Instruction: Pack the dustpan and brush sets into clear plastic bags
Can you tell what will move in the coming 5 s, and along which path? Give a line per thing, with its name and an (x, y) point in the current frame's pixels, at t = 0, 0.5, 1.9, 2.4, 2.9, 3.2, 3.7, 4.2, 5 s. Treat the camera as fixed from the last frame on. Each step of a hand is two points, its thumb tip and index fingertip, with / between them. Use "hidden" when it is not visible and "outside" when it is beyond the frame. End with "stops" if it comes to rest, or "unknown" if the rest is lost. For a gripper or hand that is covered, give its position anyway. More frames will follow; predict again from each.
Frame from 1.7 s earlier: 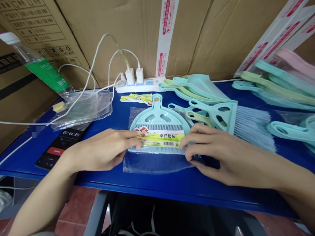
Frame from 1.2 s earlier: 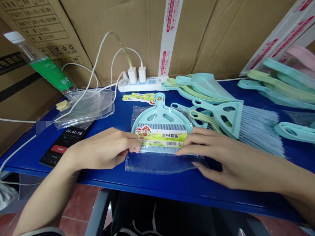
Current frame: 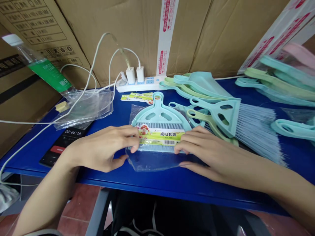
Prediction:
left hand: (122, 153)/(132, 157) (138, 153)/(138, 152) (143, 149)/(136, 157) (144, 141)/(139, 149) (141, 142)/(138, 147) (140, 142)/(139, 146) (138, 139)/(140, 136) (134, 137)/(136, 132) (133, 138)/(136, 138)
right hand: (179, 161)/(177, 160) (180, 149)/(185, 161) (178, 149)/(176, 156) (178, 145)/(173, 150) (180, 140)/(168, 129) (181, 137)/(168, 126) (183, 136)/(167, 129) (185, 137)/(169, 128) (190, 147)/(170, 128)

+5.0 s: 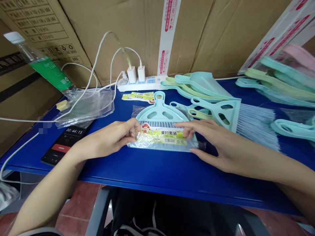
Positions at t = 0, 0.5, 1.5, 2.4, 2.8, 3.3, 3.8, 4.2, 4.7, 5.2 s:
left hand: (135, 136)/(137, 137) (135, 136)/(139, 135) (140, 133)/(136, 132) (135, 132)/(149, 137) (137, 134)/(160, 136) (136, 135)/(158, 137) (137, 136)/(161, 136) (137, 135)/(157, 136) (137, 136)/(155, 134) (136, 134)/(154, 134)
right hand: (191, 145)/(171, 127) (191, 138)/(181, 137) (186, 131)/(172, 128) (185, 131)/(171, 129) (185, 131)/(172, 132) (186, 131)/(172, 135) (176, 135)/(166, 142) (177, 137)/(164, 138) (180, 134)/(164, 139) (181, 136)/(166, 140)

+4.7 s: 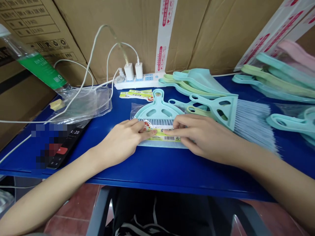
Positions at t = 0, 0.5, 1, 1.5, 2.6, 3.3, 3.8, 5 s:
left hand: (136, 135)/(155, 132) (135, 133)/(153, 132) (133, 132)/(151, 134) (134, 134)/(151, 134) (131, 132)/(146, 133) (131, 133)/(146, 134) (127, 131)/(144, 135) (119, 130)/(136, 135)
right hand: (180, 131)/(164, 137) (181, 133)/(166, 137) (185, 129)/(169, 137) (182, 131)/(166, 135) (190, 129)/(177, 142) (197, 128)/(180, 140) (202, 128)/(183, 138) (204, 124)/(186, 136)

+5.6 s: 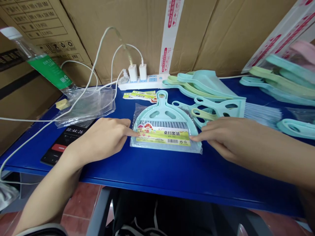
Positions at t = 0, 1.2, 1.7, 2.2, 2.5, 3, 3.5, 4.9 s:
left hand: (123, 132)/(140, 136) (133, 127)/(141, 131) (140, 138)/(158, 135) (137, 132)/(148, 133) (142, 134)/(152, 135) (144, 136)/(159, 136) (139, 133)/(154, 136) (125, 129)/(132, 134)
right hand: (209, 131)/(190, 143) (195, 128)/(184, 137) (186, 137)/(158, 131) (187, 135)/(161, 133) (187, 137)/(164, 140) (202, 129)/(194, 145) (199, 131)/(195, 145) (198, 132)/(196, 146)

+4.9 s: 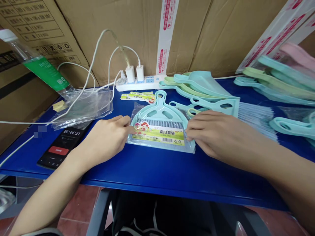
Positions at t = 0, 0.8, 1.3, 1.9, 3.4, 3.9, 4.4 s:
left hand: (123, 130)/(130, 135) (125, 128)/(132, 131) (125, 127)/(131, 131) (123, 130)/(134, 134) (127, 134)/(132, 144) stops
right hand: (194, 132)/(193, 145) (196, 131)/(191, 145) (196, 131)/(190, 142) (195, 132)/(191, 144) (201, 135)/(195, 150) (203, 133)/(198, 148) (197, 129)/(195, 141)

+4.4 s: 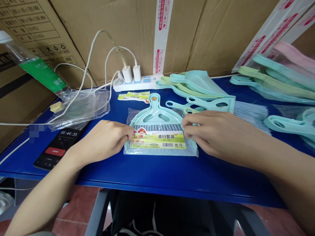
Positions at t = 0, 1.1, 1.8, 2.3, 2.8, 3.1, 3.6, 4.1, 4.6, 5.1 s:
left hand: (125, 134)/(127, 144) (138, 144)/(156, 141) (138, 140)/(152, 143) (136, 141)/(150, 144) (136, 141)/(150, 144) (135, 140)/(149, 143) (137, 139)/(145, 142) (135, 140)/(149, 142) (132, 139)/(145, 145) (132, 139)/(145, 142)
right hand: (192, 128)/(190, 140) (175, 139)/(165, 144) unknown

